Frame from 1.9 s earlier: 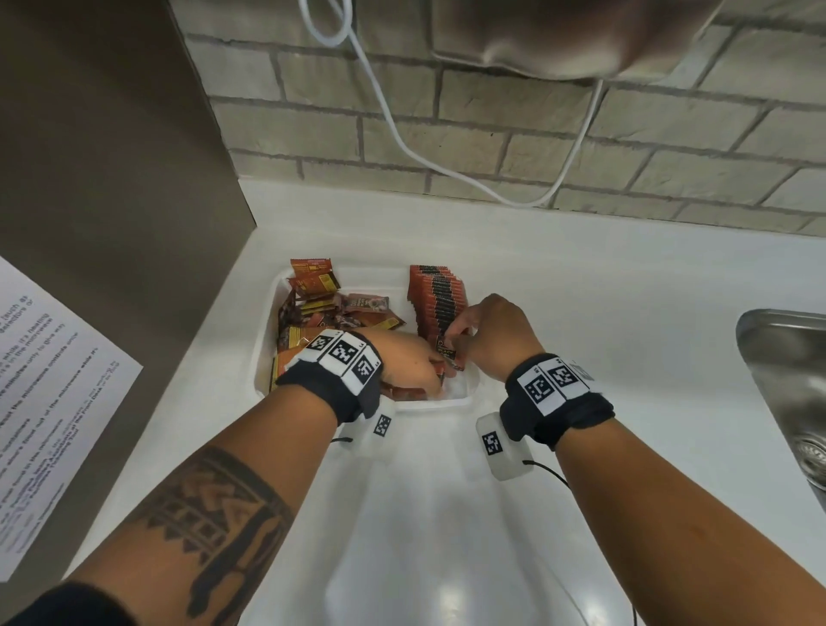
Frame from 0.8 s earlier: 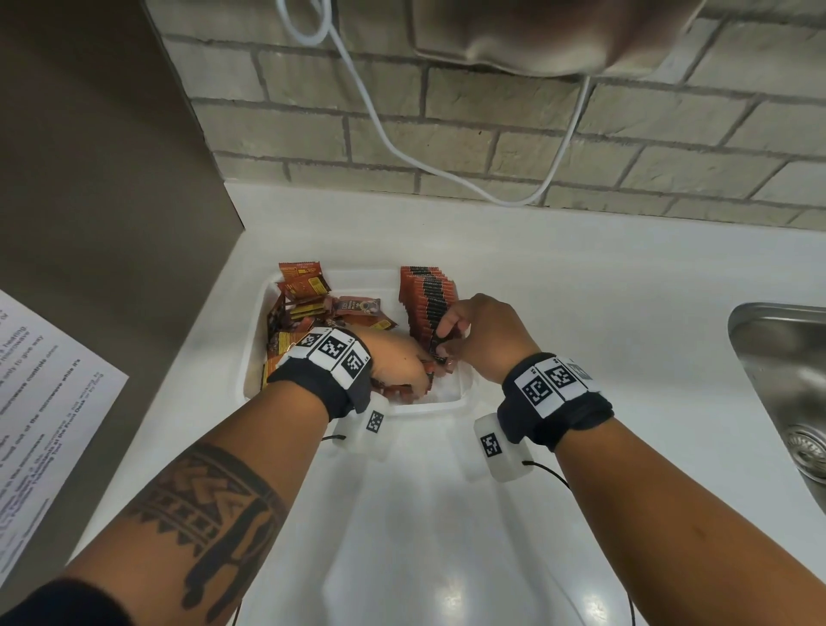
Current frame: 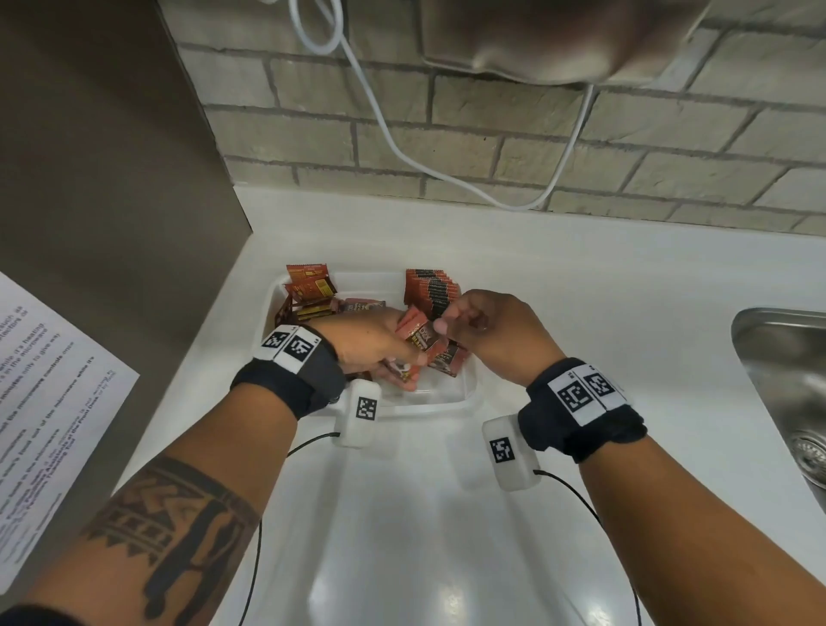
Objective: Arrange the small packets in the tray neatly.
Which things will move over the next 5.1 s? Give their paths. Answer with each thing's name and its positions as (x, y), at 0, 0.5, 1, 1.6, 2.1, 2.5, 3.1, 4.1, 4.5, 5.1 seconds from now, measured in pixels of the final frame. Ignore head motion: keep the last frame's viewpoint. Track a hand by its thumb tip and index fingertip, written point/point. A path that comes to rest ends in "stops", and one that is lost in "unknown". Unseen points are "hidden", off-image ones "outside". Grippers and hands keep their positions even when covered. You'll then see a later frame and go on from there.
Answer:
stack of orange coffee packets: (408, 338) (415, 315) (392, 320) hidden hidden hidden hidden (381, 322) hidden hidden
orange coffee packet: (417, 329) (430, 316) (439, 322) (447, 362) (447, 362) (446, 360) (448, 362) hidden hidden hidden
orange coffee packet: hidden hidden hidden hidden hidden hidden hidden (434, 335) (439, 361) (447, 365)
left hand: (424, 365)/(432, 356) (440, 353)/(449, 328) (410, 350)/(411, 335) (422, 399)/(429, 393) (426, 397)/(419, 397) (429, 397)/(427, 397) (424, 388)/(415, 392) (412, 354)/(406, 342) (406, 385)/(393, 386) (420, 398)/(415, 401)
right hand: (438, 325)/(445, 325) (437, 296)/(438, 291) (455, 302)/(450, 304) (452, 341)/(443, 348) (451, 349)/(445, 346) (453, 345)/(449, 339) (461, 329)/(457, 326) (455, 316)/(452, 318) (452, 350)/(447, 352) (449, 352)/(447, 344)

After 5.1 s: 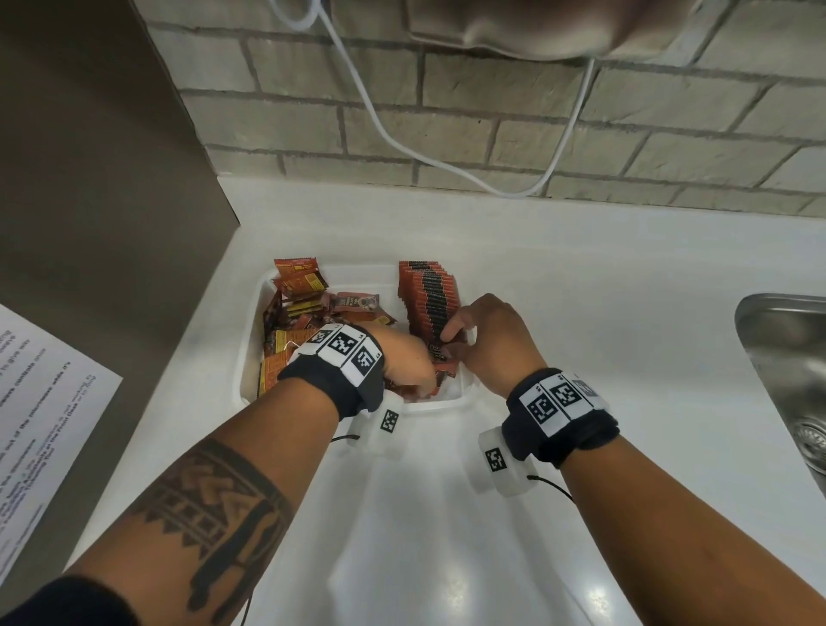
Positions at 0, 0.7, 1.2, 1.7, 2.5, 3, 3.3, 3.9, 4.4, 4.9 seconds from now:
stack of orange coffee packets: hidden hidden (314, 302) (278, 298) (283, 293) (282, 301) (300, 308) (320, 298) (329, 310) (331, 303)
small bunch of orange packets: (355, 306) (355, 306) (355, 306) (355, 306) (343, 299) (344, 293) (345, 276) (365, 254) (377, 248) (382, 252)
left hand: (416, 396)/(411, 398) (413, 394)/(402, 399) (323, 325)/(334, 312) (283, 321)/(295, 305) (288, 317)/(296, 310) (287, 321)/(296, 315) (297, 330)/(311, 325) (315, 332)/(302, 350) (311, 331)/(310, 342) (349, 284)/(360, 277)
right hand: (444, 347)/(442, 340) (448, 339)/(448, 328) (383, 334)/(382, 333) (334, 349)/(325, 341) (339, 326)/(346, 320) (351, 294)/(349, 296) (359, 280)/(362, 267) (369, 253)/(381, 241) (389, 242)/(403, 234) (390, 268)/(417, 244)

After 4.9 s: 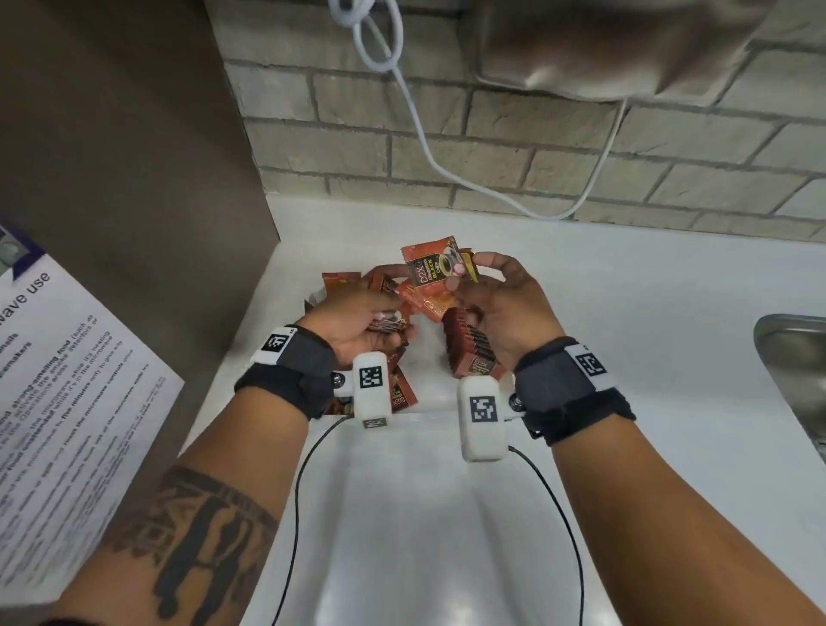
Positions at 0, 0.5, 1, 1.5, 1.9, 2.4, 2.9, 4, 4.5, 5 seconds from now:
stack of orange coffee packets: (387, 314) (449, 318) (425, 288) (388, 274) (397, 273) (383, 280) (384, 259) (390, 272) (403, 276) (414, 280)
small bunch of orange packets: (435, 267) (457, 286) (454, 287) (430, 282) (451, 280) (436, 261) (465, 281) (465, 292) stops
left hand: (405, 296)/(414, 290) (446, 257)/(479, 271) (454, 287)/(454, 263) (424, 289)/(423, 257) (414, 270)/(417, 241) (398, 243)/(404, 244) (423, 281)/(414, 243) (427, 268)/(424, 249) (424, 267)/(438, 260) (432, 270)/(434, 276)
right hand: (448, 281)/(472, 260) (467, 313)/(468, 271) (445, 299)/(466, 265) (447, 287)/(458, 286) (444, 275)/(447, 268) (448, 265)/(453, 249) (431, 299)/(450, 253) (442, 302)/(441, 280) (450, 300)/(446, 264) (423, 303)/(443, 276)

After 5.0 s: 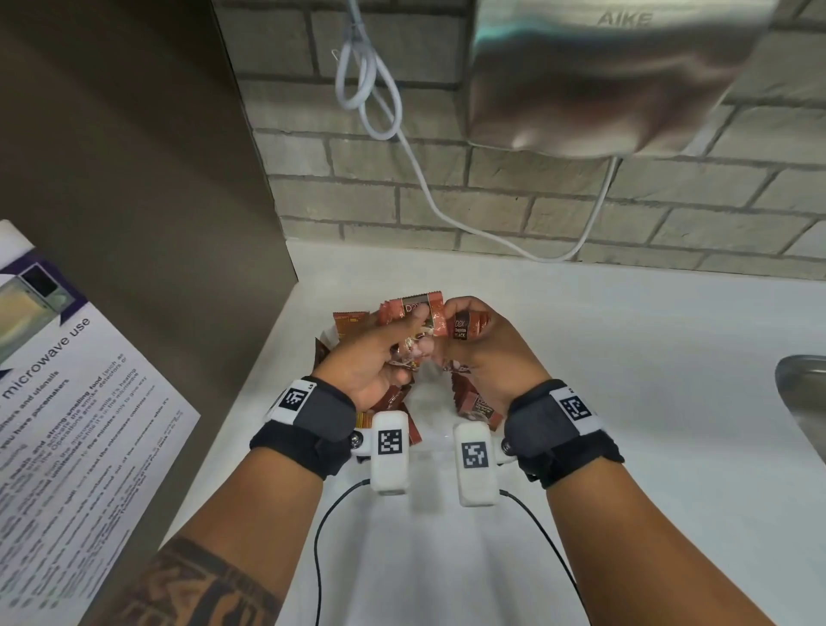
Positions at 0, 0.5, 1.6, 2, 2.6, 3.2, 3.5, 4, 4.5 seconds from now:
stack of orange coffee packets: (412, 323) (405, 331) (458, 344) (456, 357) (437, 334) (415, 322) (417, 321) (409, 314) (381, 308)
orange coffee packet: hidden hidden hidden hidden hidden hidden hidden (421, 314) (423, 289)
left hand: (427, 313)/(431, 319) (423, 318)/(428, 318) (425, 296)/(432, 287) (471, 379)/(489, 313) (442, 364)/(463, 303) (441, 303)/(459, 292) (444, 306)/(444, 282) (440, 344)/(440, 295) (407, 325)/(405, 300)
right hand: (419, 345)/(439, 319) (436, 354)/(435, 321) (439, 347)/(431, 314) (432, 342)/(430, 338) (431, 328)/(428, 327) (428, 329)/(422, 313) (442, 321)/(451, 300) (438, 298)/(430, 289) (439, 270)/(436, 269)

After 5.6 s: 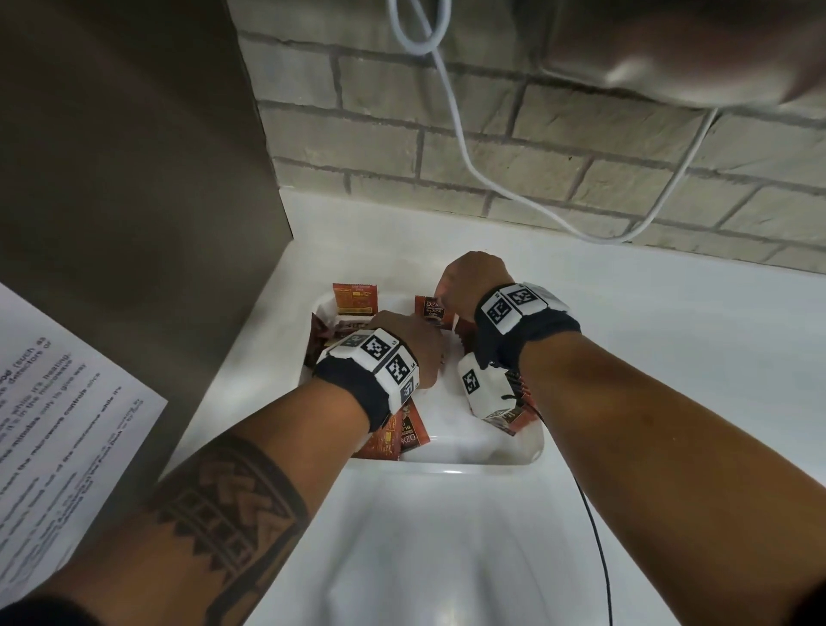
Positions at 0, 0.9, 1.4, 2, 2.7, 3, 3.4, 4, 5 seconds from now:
orange coffee packet: hidden hidden (445, 287) (447, 306) (435, 313) (432, 313) (432, 311) hidden hidden
orange coffee packet: hidden hidden hidden hidden hidden hidden hidden (430, 297) (445, 309)
left hand: (423, 363)/(426, 346) (434, 317)/(437, 314) (444, 283)/(456, 282) (375, 335)/(368, 329) (423, 362)/(430, 342) (427, 358)/(425, 349) (438, 357)/(443, 344) (451, 314)/(450, 309) (431, 339)/(406, 354)
right hand: (455, 286)/(455, 301) (456, 289)/(447, 280) (447, 275)/(451, 264) (467, 276)/(455, 281) (450, 289)/(444, 298) (446, 294)/(441, 298) (451, 298)/(438, 288) (441, 288)/(444, 283) (455, 286)/(449, 292)

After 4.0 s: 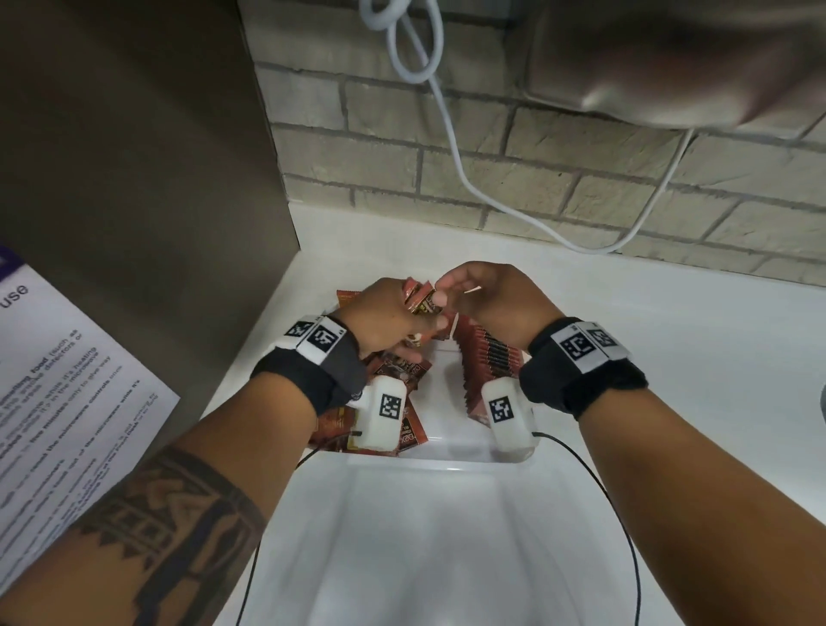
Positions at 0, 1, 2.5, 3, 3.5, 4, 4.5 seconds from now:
stack of orange coffee packets: (418, 299) hidden hidden (436, 323) (418, 300) hidden hidden
orange coffee packet: (427, 302) (441, 314) (438, 316) hidden hidden hidden hidden
left hand: (447, 318)/(446, 313) (428, 342)/(404, 356) (454, 350)/(431, 366) (462, 347)/(466, 338) (459, 343)/(455, 312) (440, 353)/(406, 369) (445, 356)/(417, 360)
right hand: (437, 294)/(440, 289) (452, 293)/(446, 298) (464, 289)/(454, 289) (460, 326)/(461, 315) (466, 286)/(462, 290) (456, 302)/(452, 311) (455, 308)/(451, 315)

